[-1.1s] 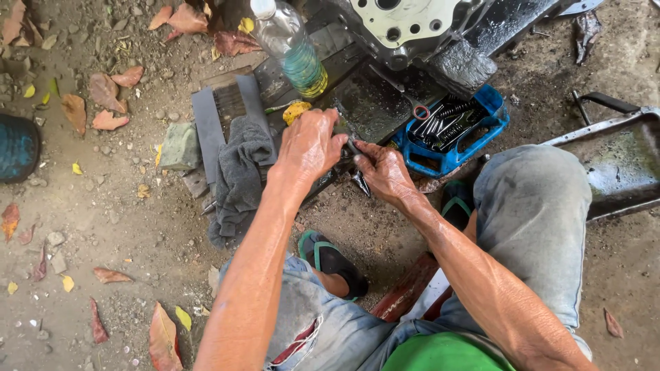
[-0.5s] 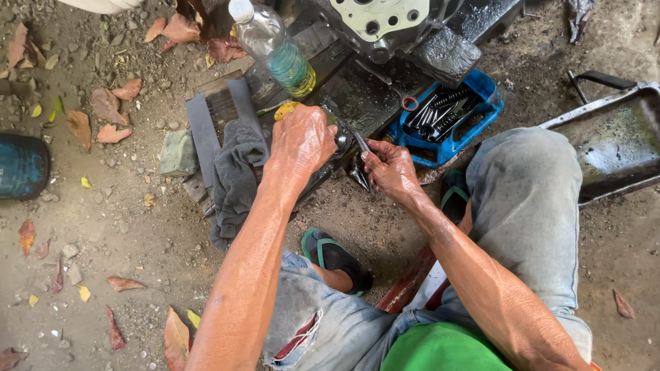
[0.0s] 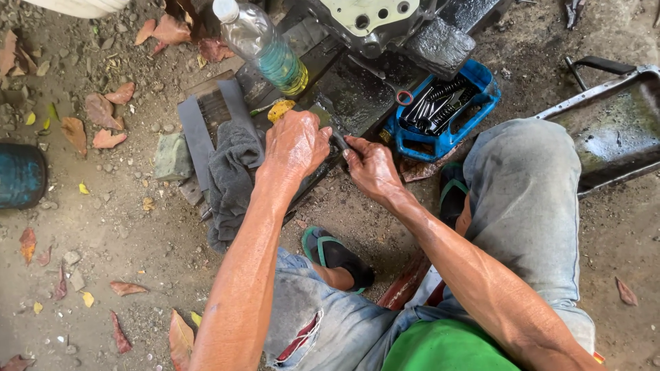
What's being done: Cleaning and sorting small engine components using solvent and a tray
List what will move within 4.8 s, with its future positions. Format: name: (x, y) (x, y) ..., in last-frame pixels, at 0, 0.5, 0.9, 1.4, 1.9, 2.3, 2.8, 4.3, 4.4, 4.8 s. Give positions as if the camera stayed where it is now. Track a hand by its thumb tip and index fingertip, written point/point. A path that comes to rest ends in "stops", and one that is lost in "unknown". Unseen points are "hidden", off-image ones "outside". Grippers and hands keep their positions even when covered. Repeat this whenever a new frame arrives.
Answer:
left hand: (330, 131)/(315, 138) (343, 92)/(340, 116) (342, 99)/(348, 111) (344, 96)/(346, 97) (339, 102)/(343, 104) (338, 103)/(341, 106) (338, 102)/(339, 104) (338, 105)/(339, 103) (338, 105)/(339, 103) (341, 107)/(344, 104)
right hand: (349, 154)/(345, 140) (347, 153)/(343, 141) (348, 151)/(341, 152) (344, 150)/(344, 154) (342, 151)/(345, 161) (342, 152)/(341, 151) (341, 152)/(341, 150) (349, 153)/(339, 147) (350, 154)/(347, 159) (347, 151)/(344, 150)

